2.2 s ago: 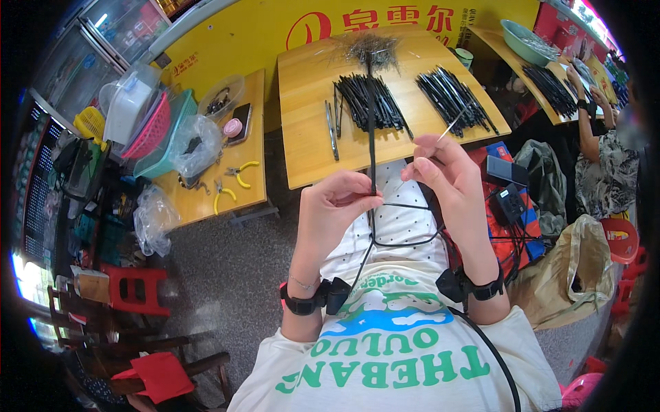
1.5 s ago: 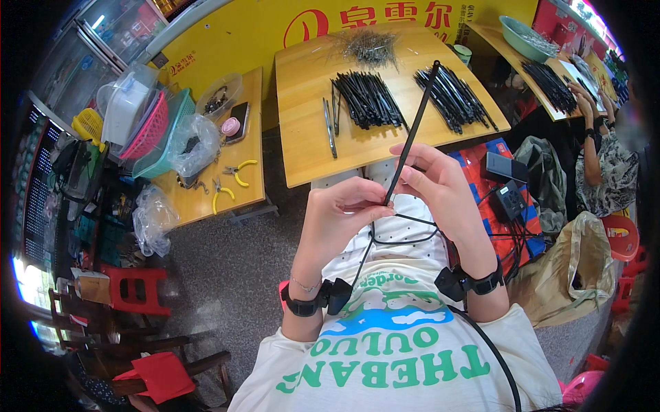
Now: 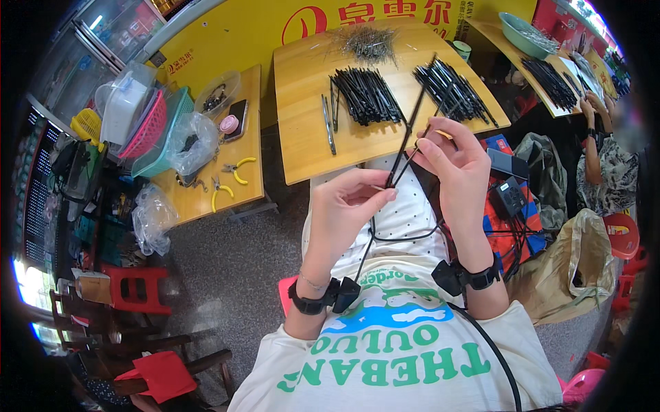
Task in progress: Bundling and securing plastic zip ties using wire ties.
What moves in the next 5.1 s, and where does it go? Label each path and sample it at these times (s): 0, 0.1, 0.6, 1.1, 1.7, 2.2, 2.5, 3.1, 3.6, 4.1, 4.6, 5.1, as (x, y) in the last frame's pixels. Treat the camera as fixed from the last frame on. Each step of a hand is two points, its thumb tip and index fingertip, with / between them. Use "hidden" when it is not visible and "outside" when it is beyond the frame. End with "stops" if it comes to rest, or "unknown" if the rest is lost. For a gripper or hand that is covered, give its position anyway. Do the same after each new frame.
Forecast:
black hinged plastic rib: (409, 129) (419, 132) (414, 126) (411, 141) (436, 70) (458, 83) (448, 77) hidden hidden hidden hidden hidden
black hinged plastic rib: (328, 125) (328, 125) (328, 125) (328, 125) (328, 125) (324, 120) (320, 120) (311, 119) (309, 114) (313, 121) (301, 100) (410, 122)
thin metal wire: hidden hidden hidden hidden hidden hidden hidden hidden hidden (393, 27) (426, 101) (457, 99)
left hand: (391, 195)/(385, 177) (394, 200)/(389, 182) (389, 189)/(386, 183) (386, 185)/(381, 181) (362, 177)/(354, 157) (337, 151)/(324, 144) (325, 156)/(319, 152) (321, 160)/(316, 153) (317, 157)/(313, 150) (304, 155)/(305, 153) (322, 150)/(318, 138) (398, 183)/(395, 168)
right hand: (422, 145)/(426, 125) (421, 146)/(427, 124) (415, 147)/(415, 134) (408, 152)/(409, 148) (432, 97)/(438, 100) (464, 91)/(465, 90) (439, 69)/(444, 61) (417, 53)/(419, 50) (430, 49)/(433, 52) (401, 39)/(402, 41) (403, 134)/(400, 128) (416, 156)/(415, 144)

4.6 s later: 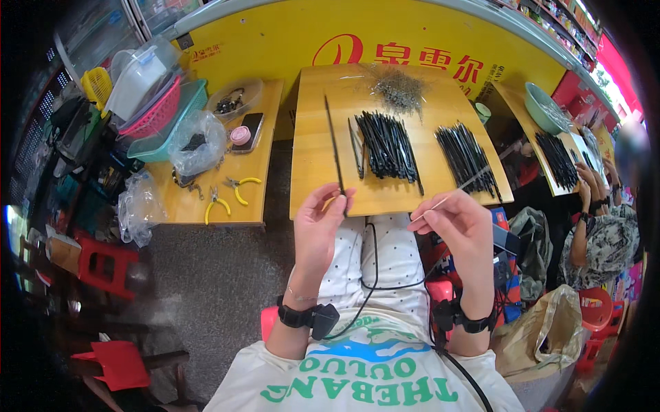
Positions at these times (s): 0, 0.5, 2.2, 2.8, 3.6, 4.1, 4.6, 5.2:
black hinged plastic rib: (334, 147) (439, 205) (440, 207) (447, 221) (425, 181) (430, 187) (433, 203) (430, 195)
thin metal wire: (459, 187) (486, 192) hidden (429, 195) (463, 180) (462, 184) hidden hidden
left hand: (339, 201)/(337, 186) (406, 249)/(406, 235) (401, 255)/(406, 238) (403, 258)/(409, 244) (403, 240)/(402, 221) (402, 236)/(397, 226) stops
right hand: (429, 214)/(427, 207) (435, 237)/(438, 226) unknown

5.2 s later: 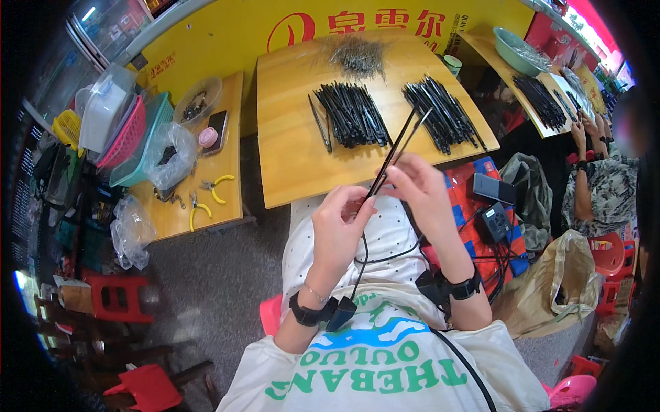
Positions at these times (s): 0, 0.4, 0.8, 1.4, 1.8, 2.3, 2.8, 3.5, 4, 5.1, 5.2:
black hinged plastic rib: (395, 152) (429, 89) (458, 102) (449, 98) hidden hidden hidden hidden hidden hidden hidden
black hinged plastic rib: (322, 124) (322, 124) (317, 120) (296, 123) (302, 131) (298, 127) (282, 127) (380, 135) (361, 117) (414, 146) (415, 148)
thin metal wire: hidden hidden hidden hidden hidden hidden (383, 45) (438, 123) (447, 129) (382, 133) (380, 136)
left hand: (372, 203)/(367, 197) (363, 200)/(356, 184) (333, 157)/(325, 144) (294, 159)/(290, 155) (301, 169)/(296, 164) (293, 168)/(292, 164) (282, 175)/(280, 172) (348, 191)/(348, 184) (347, 194)/(334, 168) (372, 205)/(368, 193) (372, 206)/(369, 194)
right hand: (389, 172)/(388, 165) (431, 108)/(434, 100) (467, 108)/(469, 104) (446, 96)/(451, 95) (401, 78)/(405, 77) (410, 72)/(411, 71) (397, 74)/(399, 72) (401, 173)/(399, 169) (396, 189)/(397, 175) (388, 169)/(382, 161) (386, 169)/(380, 161)

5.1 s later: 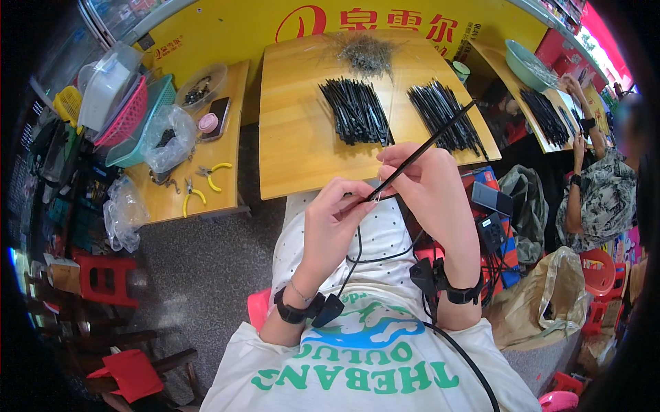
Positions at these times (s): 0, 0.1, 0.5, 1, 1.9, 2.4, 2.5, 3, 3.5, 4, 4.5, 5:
black hinged plastic rib: (421, 150) (421, 152) (426, 158) (428, 162) (427, 162) (408, 137) (394, 129) (345, 115) (358, 128) (385, 132) (391, 142) (378, 135)
thin metal wire: (388, 134) (386, 137) hidden hidden (377, 162) (394, 132) (399, 130) (382, 159) (420, 126) hidden hidden hidden
left hand: (371, 206)/(368, 193) (372, 207)/(369, 195) (372, 209)/(371, 195) (371, 209)/(370, 195) (372, 208)/(370, 195) (365, 198)/(364, 186) (365, 197)/(361, 184) (356, 188)/(355, 174) (360, 188)/(357, 175) (365, 191)/(364, 188) (361, 189)/(358, 191) (364, 194)/(358, 194)
right hand: (391, 170)/(386, 162) (389, 171)/(383, 162) (383, 173)/(378, 164) (380, 170)/(376, 164) (380, 171)/(375, 165) (383, 161)/(380, 157) (382, 159)/(380, 155) (376, 168)/(376, 162) (384, 160)/(388, 148) (383, 161)/(391, 142) (389, 152)/(387, 151) (363, 164)/(370, 159)

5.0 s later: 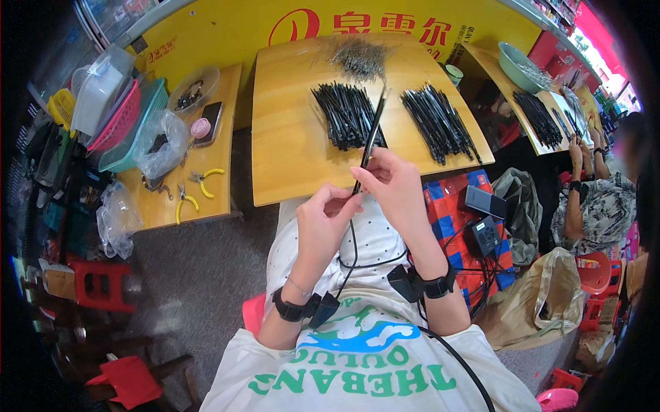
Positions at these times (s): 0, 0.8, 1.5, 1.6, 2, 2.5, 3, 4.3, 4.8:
black hinged plastic rib: (371, 139) (440, 101) hidden hidden hidden hidden hidden hidden hidden
black hinged plastic rib: hidden hidden hidden hidden hidden hidden hidden (398, 178) (384, 143)
thin metal wire: hidden hidden hidden hidden hidden hidden (430, 99) (435, 138) (434, 142)
left hand: (357, 199)/(351, 199) (355, 155)/(344, 128) (356, 151)/(344, 122) (357, 151)/(345, 122) (354, 150)/(350, 132) (362, 154)/(364, 134) (354, 153)/(354, 140) (376, 218)/(381, 203) (371, 209)/(365, 192)
right hand: (356, 169)/(363, 164) (432, 98)/(439, 94) (411, 67)/(416, 73) (413, 68)/(418, 73) (425, 56)/(434, 56) (430, 62)/(436, 61) (428, 105)/(424, 106) (400, 179)/(396, 174) (390, 186)/(390, 179)

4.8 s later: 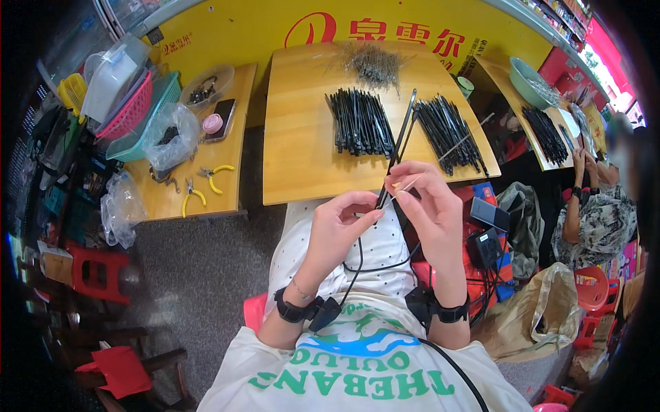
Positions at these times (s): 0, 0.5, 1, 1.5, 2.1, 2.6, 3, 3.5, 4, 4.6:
black hinged plastic rib: (397, 152) (368, 152) (385, 161) (394, 173) (362, 164) (375, 145) (394, 151) (400, 153) (395, 154) (451, 107)
thin metal wire: (445, 154) (429, 150) (392, 158) (390, 156) (410, 138) (385, 145) hidden hidden hidden hidden
left hand: (380, 216)/(375, 199) (375, 211)/(369, 199) (377, 218)/(375, 203) (381, 221)/(379, 210) (372, 205)/(362, 189) (374, 204)/(370, 188) (375, 208)/(373, 195) (376, 208)/(372, 200) (374, 207)/(369, 201) (362, 202)/(357, 187)
right hand: (401, 195)/(401, 188) (401, 190)/(404, 188) (391, 191)/(388, 189) (390, 189)/(385, 190) (388, 176)/(390, 170) (387, 176)/(395, 156) (399, 167)/(399, 157) (400, 171)/(405, 168) (392, 173)/(394, 164) (450, 121)/(455, 117)

